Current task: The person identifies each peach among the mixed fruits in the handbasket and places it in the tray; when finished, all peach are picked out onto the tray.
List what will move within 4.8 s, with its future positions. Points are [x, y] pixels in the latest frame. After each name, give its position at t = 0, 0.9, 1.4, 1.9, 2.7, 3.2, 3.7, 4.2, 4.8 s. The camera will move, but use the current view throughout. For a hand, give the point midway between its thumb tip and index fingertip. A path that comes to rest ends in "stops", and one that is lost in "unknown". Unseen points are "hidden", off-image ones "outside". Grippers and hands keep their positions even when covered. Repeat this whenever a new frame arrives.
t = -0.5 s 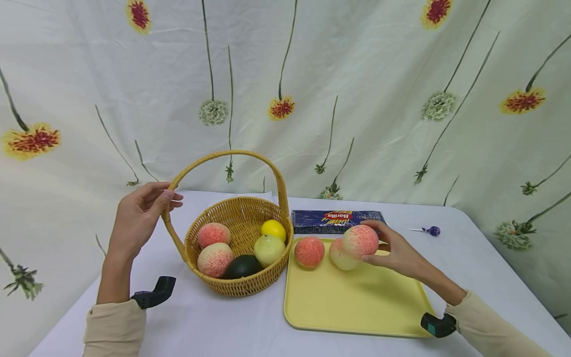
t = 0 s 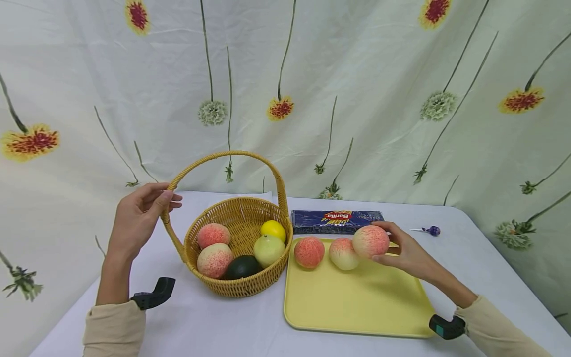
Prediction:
pink and cream peach: [371, 243] [385, 251] [384, 256] stops
right hand: [359, 240] [372, 247] [373, 251] [373, 252] [371, 251] [371, 249] [354, 225] [312, 225] [257, 225]

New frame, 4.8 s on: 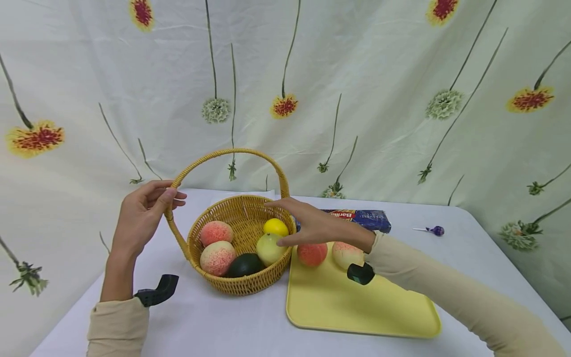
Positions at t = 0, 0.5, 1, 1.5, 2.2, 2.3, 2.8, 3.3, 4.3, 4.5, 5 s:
speckled pink and cream peach: [218, 258] [218, 258] [218, 258] [218, 258] [218, 258] [218, 258] [216, 259] [215, 260] [216, 251] [216, 250] [221, 242]
right hand: [260, 224] [231, 233] [213, 241] [200, 250] [200, 254] [200, 255] [198, 261] [199, 260] [203, 249] [204, 248] [210, 240]

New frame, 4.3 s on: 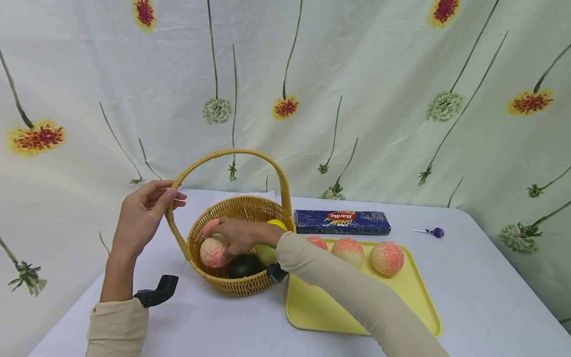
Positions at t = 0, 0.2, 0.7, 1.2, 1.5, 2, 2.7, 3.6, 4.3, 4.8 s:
speckled pink and cream peach: [216, 252] [216, 251] [221, 242] [233, 242] [240, 241] [252, 241] [255, 246] [266, 245] [275, 247] [283, 247]
right hand: [204, 249] [205, 249] [210, 240] [219, 238] [226, 240] [235, 239] [240, 244] [252, 242] [260, 245] [269, 245]

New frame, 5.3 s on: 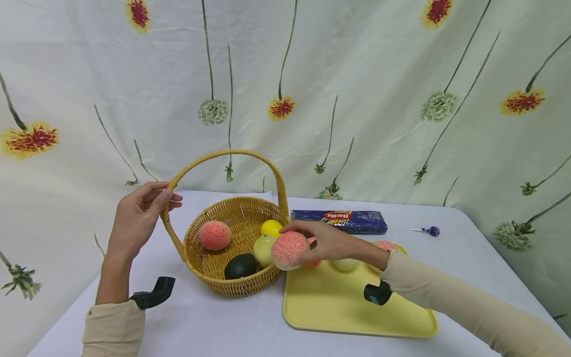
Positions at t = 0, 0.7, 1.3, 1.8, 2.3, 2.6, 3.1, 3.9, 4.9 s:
speckled pink and cream peach: [291, 251] [304, 263] [309, 276] [310, 284] [309, 287] stops
right hand: [275, 246] [289, 259] [295, 272] [297, 282] [295, 283] [294, 283] [294, 284] [289, 270] [238, 237]

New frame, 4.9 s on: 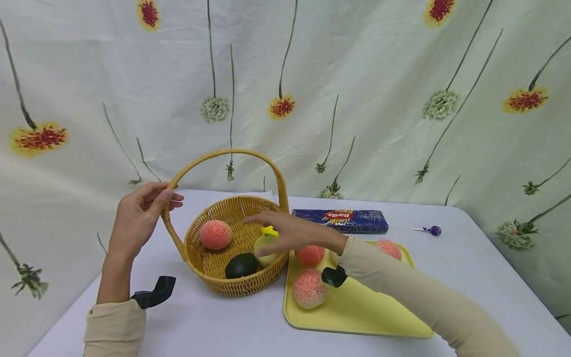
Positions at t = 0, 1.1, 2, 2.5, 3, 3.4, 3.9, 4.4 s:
rosy pink peach: [216, 235] [216, 235] [216, 235] [216, 235] [216, 234] [215, 234] [220, 236] [226, 241]
right hand: [239, 237] [209, 225] [204, 221] [204, 221] [203, 219] [202, 230] [209, 233] [212, 237]

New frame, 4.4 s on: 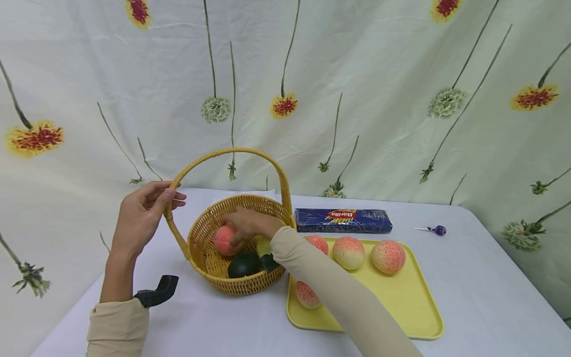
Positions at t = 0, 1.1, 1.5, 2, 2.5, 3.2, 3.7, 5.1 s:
rosy pink peach: [228, 240] [233, 237] [232, 233] [230, 232] [237, 231] [252, 228] [264, 225] [292, 245]
right hand: [214, 236] [219, 235] [217, 230] [216, 229] [222, 228] [238, 224] [251, 220] [279, 238]

